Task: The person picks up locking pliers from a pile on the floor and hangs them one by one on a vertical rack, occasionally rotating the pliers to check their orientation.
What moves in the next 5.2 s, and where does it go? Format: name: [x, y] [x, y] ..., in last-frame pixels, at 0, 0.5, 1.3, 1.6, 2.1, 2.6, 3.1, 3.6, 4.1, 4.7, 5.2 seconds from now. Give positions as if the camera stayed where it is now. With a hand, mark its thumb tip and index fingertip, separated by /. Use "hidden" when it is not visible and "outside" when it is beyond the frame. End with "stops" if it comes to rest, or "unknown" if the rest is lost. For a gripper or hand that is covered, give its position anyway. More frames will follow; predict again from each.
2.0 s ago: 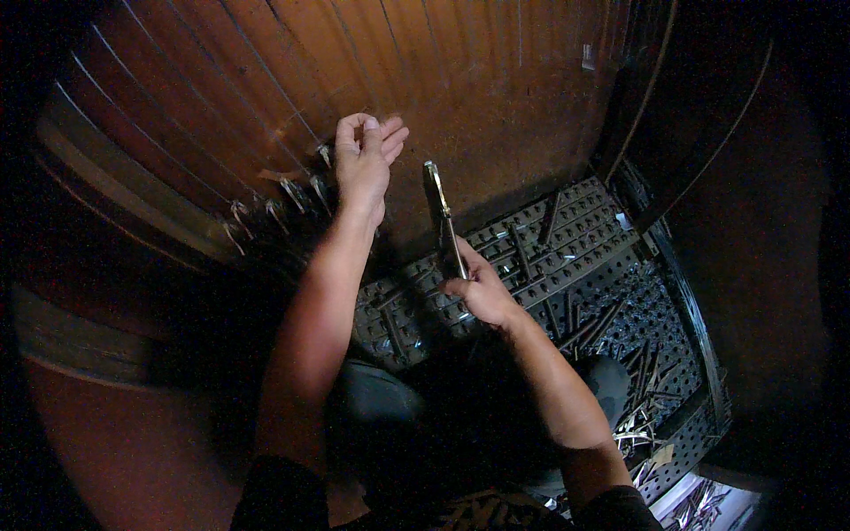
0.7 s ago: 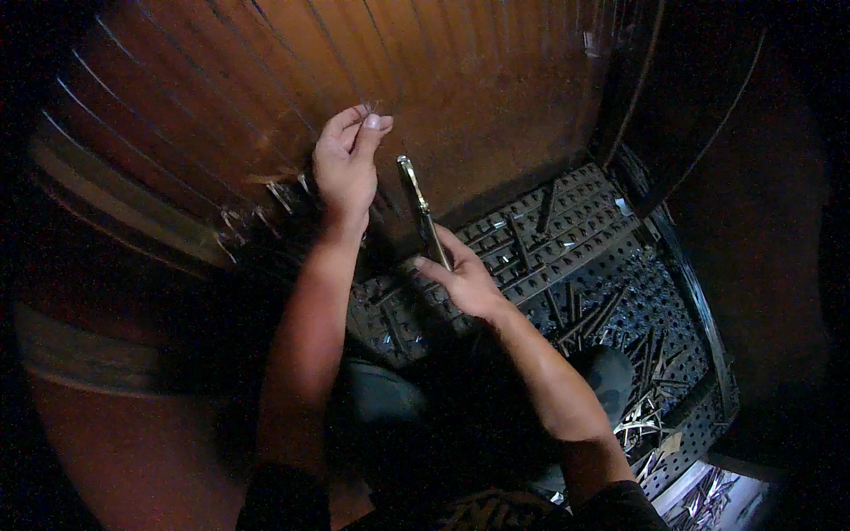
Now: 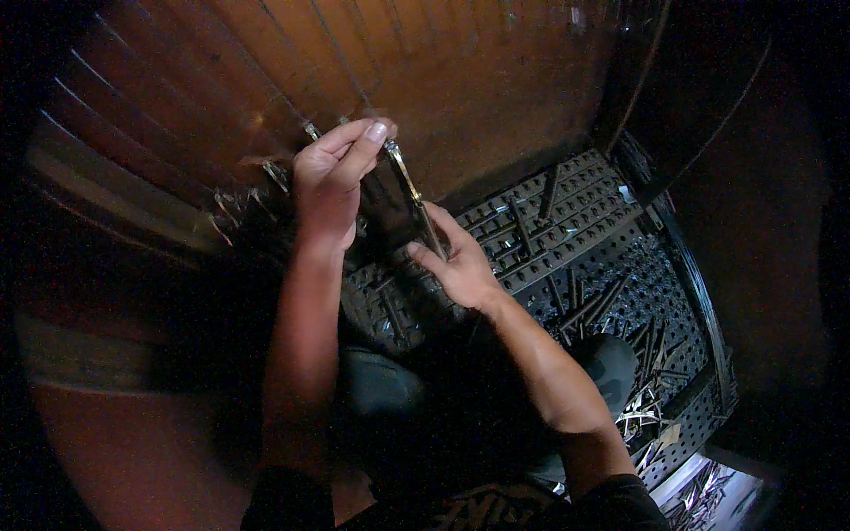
steel locking pliers: [414, 196] [416, 195] [415, 210] [406, 206] [349, 201] [342, 175] [355, 142] [356, 110] stops
shiny curved-jaw locking pliers: hidden hidden hidden hidden hidden hidden hidden hidden [562, 350] [576, 357] [600, 281]
left hand: [378, 127]/[384, 124] [383, 127]/[388, 125] [441, 231]/[420, 197] [432, 228]/[415, 197] [371, 207]/[357, 188] [351, 183]/[338, 183] [353, 161]/[343, 150] [380, 210]/[377, 194] [387, 219]/[388, 202] [410, 239]/[410, 215] [432, 253]/[430, 221]
right hand: [410, 249]/[419, 206] [410, 245]/[421, 211] [415, 255]/[423, 228] [401, 238]/[406, 205] [373, 244]/[386, 207] [592, 372]/[590, 368] [558, 373]/[574, 364] [559, 362]/[577, 350] [560, 384]/[588, 368] [584, 372]/[591, 377] [612, 283]/[625, 286]

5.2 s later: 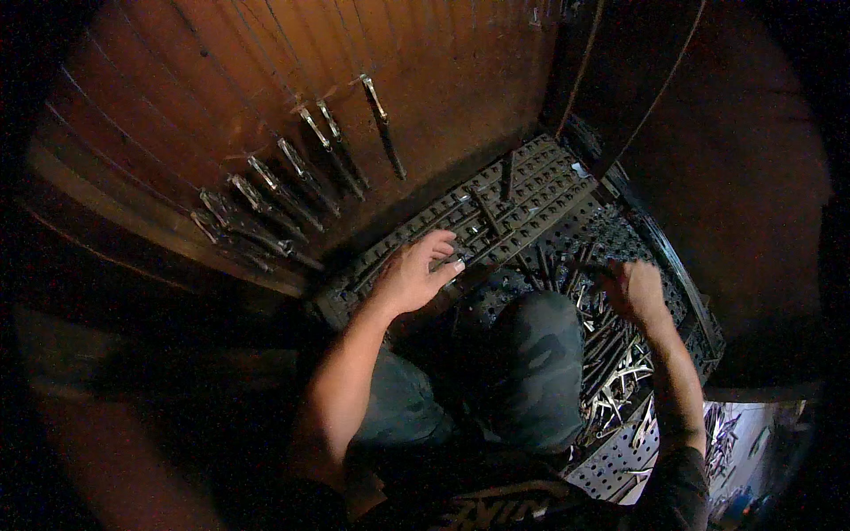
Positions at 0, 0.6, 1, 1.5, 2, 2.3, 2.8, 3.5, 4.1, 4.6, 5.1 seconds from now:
shiny curved-jaw locking pliers: [598, 275] [499, 237] [419, 220] [391, 237] [389, 222] [405, 231] [415, 229] [416, 212] [392, 215] [378, 213] [380, 211]
left hand: [457, 267]/[449, 235] [510, 276]/[476, 207] [455, 290]/[455, 210] [372, 296]/[452, 205] [381, 290]/[458, 203] [417, 317]/[481, 218] [438, 242]/[465, 246] [464, 248]/[463, 215] [438, 232]/[433, 198] [426, 226]/[422, 193] [431, 231]/[423, 194]
right hand: [610, 274]/[620, 276] [518, 205]/[521, 190] [599, 156]/[521, 176] [499, 316]/[469, 313] [471, 317]/[463, 315] [479, 317]/[473, 323] [490, 311]/[482, 318] [499, 277]/[467, 298] [476, 302]/[485, 281] [481, 296]/[481, 289] [485, 292]/[473, 296]

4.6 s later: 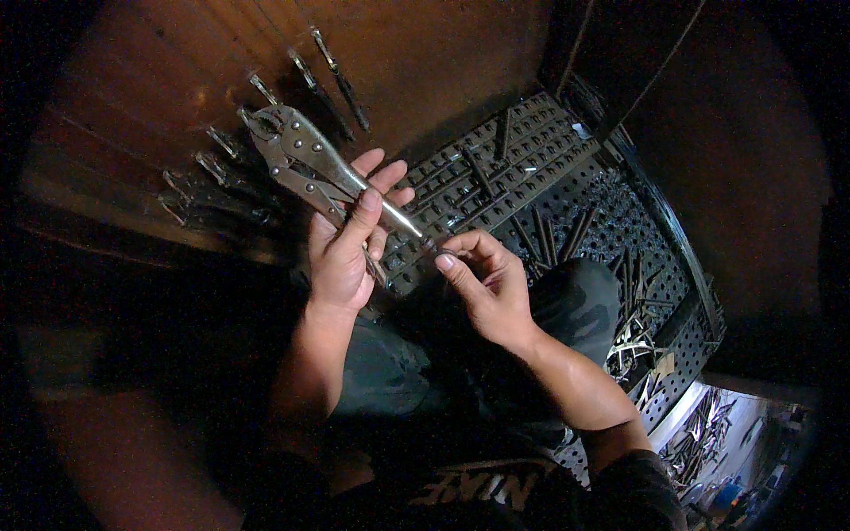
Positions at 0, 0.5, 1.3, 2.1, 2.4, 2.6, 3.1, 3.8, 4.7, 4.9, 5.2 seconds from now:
shiny curved-jaw locking pliers: [327, 179] [328, 177] [348, 185] [380, 180] [381, 176] [379, 176] [369, 184] [352, 172] [353, 184] [351, 185] [342, 185]
left hand: [371, 189]/[373, 156] [375, 193]/[375, 157] [358, 187]/[395, 180] [387, 237]/[408, 165] [392, 230]/[404, 159] [396, 213]/[401, 158] [419, 213]/[419, 183] [405, 212]/[397, 160] [374, 189]/[402, 203] [377, 191]/[399, 220] [370, 184]/[390, 217]
right hand: [441, 262]/[443, 255] [444, 258]/[434, 262] [448, 245]/[428, 285] [472, 235]/[448, 282] [460, 240]/[448, 256] [465, 239]/[450, 266] [449, 254]/[440, 281] [455, 244]/[447, 259] [432, 267]/[443, 265] [423, 279]/[440, 278] [413, 278]/[429, 272]

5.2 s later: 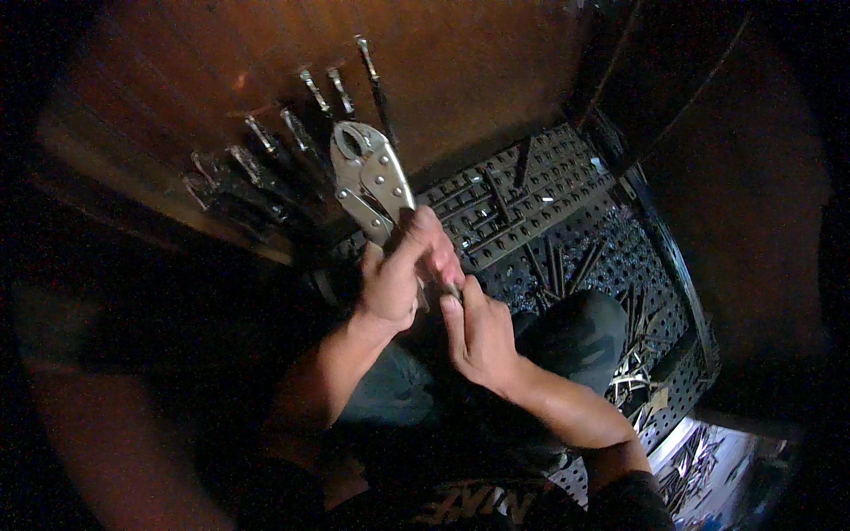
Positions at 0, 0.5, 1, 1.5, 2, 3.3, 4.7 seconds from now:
shiny curved-jaw locking pliers: [385, 202] [385, 193] [376, 195] [320, 215] [386, 202] [447, 184] [479, 123]
left hand: [418, 206]/[431, 240] [375, 180]/[405, 184] [364, 160]/[374, 207] [305, 248]/[314, 238] [386, 237]/[391, 193] [453, 182]/[472, 180] [505, 134]/[492, 128]
right hand: [443, 300]/[458, 294] [430, 276]/[451, 273] [390, 284]/[404, 275] [380, 320]/[386, 299] [416, 284]/[420, 275] [583, 327]/[591, 305] [474, 199]/[485, 140]

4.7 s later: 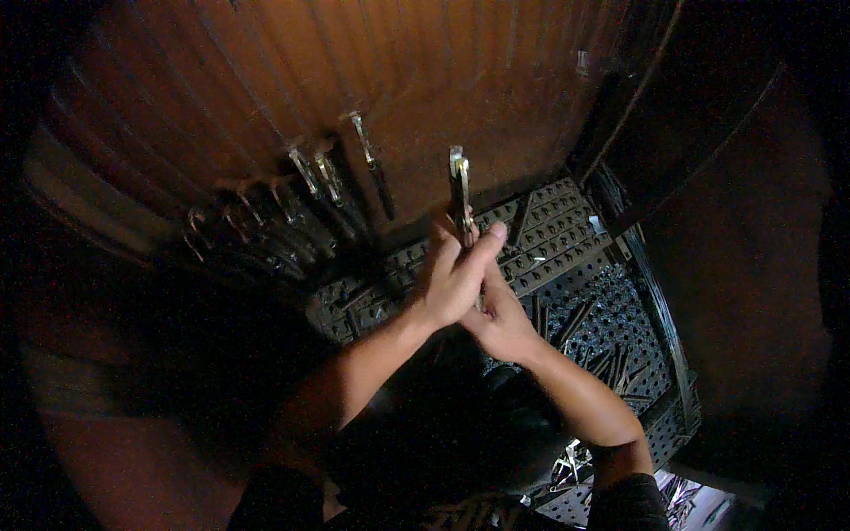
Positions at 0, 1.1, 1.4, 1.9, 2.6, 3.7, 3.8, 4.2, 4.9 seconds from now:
shiny curved-jaw locking pliers: [462, 212] [440, 200] [442, 197] [462, 183] [450, 189] [455, 191] [452, 191] [451, 192] [441, 191]
left hand: [491, 232]/[478, 216] [400, 116]/[363, 85] [404, 128]/[356, 92] [432, 93]/[385, 62] [425, 99]/[389, 61] [431, 93]/[403, 76] [429, 89]/[396, 70] [419, 73]/[392, 52] [425, 93]/[417, 82]
right hand: [447, 308]/[468, 232] [434, 271]/[449, 217] [438, 268]/[452, 218] [455, 254]/[466, 208] [444, 261]/[459, 212] [451, 261]/[461, 213] [448, 266]/[457, 215] [449, 264]/[458, 215] [433, 246]/[439, 212]

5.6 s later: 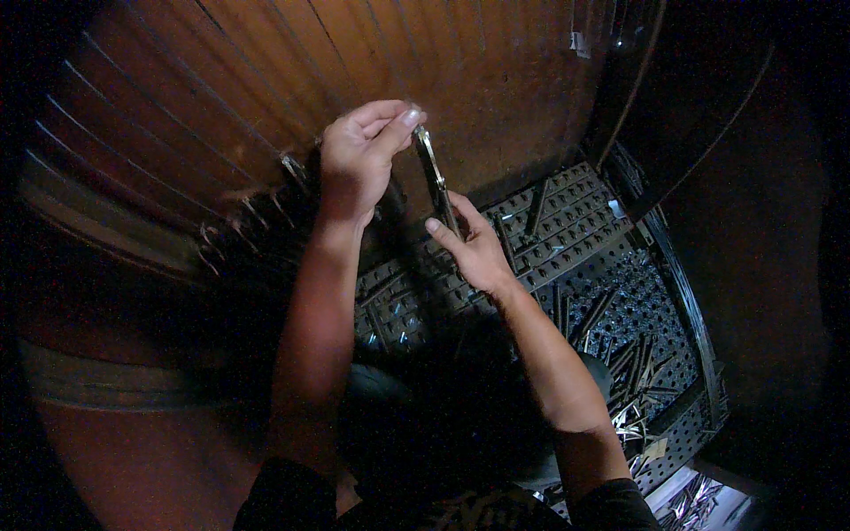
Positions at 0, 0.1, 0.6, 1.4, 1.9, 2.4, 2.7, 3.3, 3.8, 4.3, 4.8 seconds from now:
shiny curved-jaw locking pliers: [437, 182] [437, 183] [438, 183] [433, 186] [404, 189] [398, 168] [389, 154] [411, 150] [420, 124] stops
dark tarnished locking pliers: hidden hidden hidden hidden hidden hidden [578, 367] [563, 368] [563, 362] [544, 297] [462, 309]
left hand: [410, 114]/[413, 109] [408, 115]/[413, 110] [411, 115]/[413, 112] [443, 175]/[414, 134] [436, 210]/[414, 186] [420, 179]/[406, 160] [410, 163]/[394, 144] [422, 147]/[386, 132] [414, 229]/[410, 210] [496, 313]/[496, 261] [478, 331]/[496, 312]
right hand: [427, 225]/[437, 199] [428, 225]/[438, 197] [427, 223]/[440, 198] [422, 225]/[433, 205] [408, 224]/[407, 206] [407, 210]/[424, 188] [639, 274]/[636, 263] [585, 398]/[595, 384] [582, 390]/[584, 386] [586, 311]/[588, 301] [492, 297]/[486, 253]

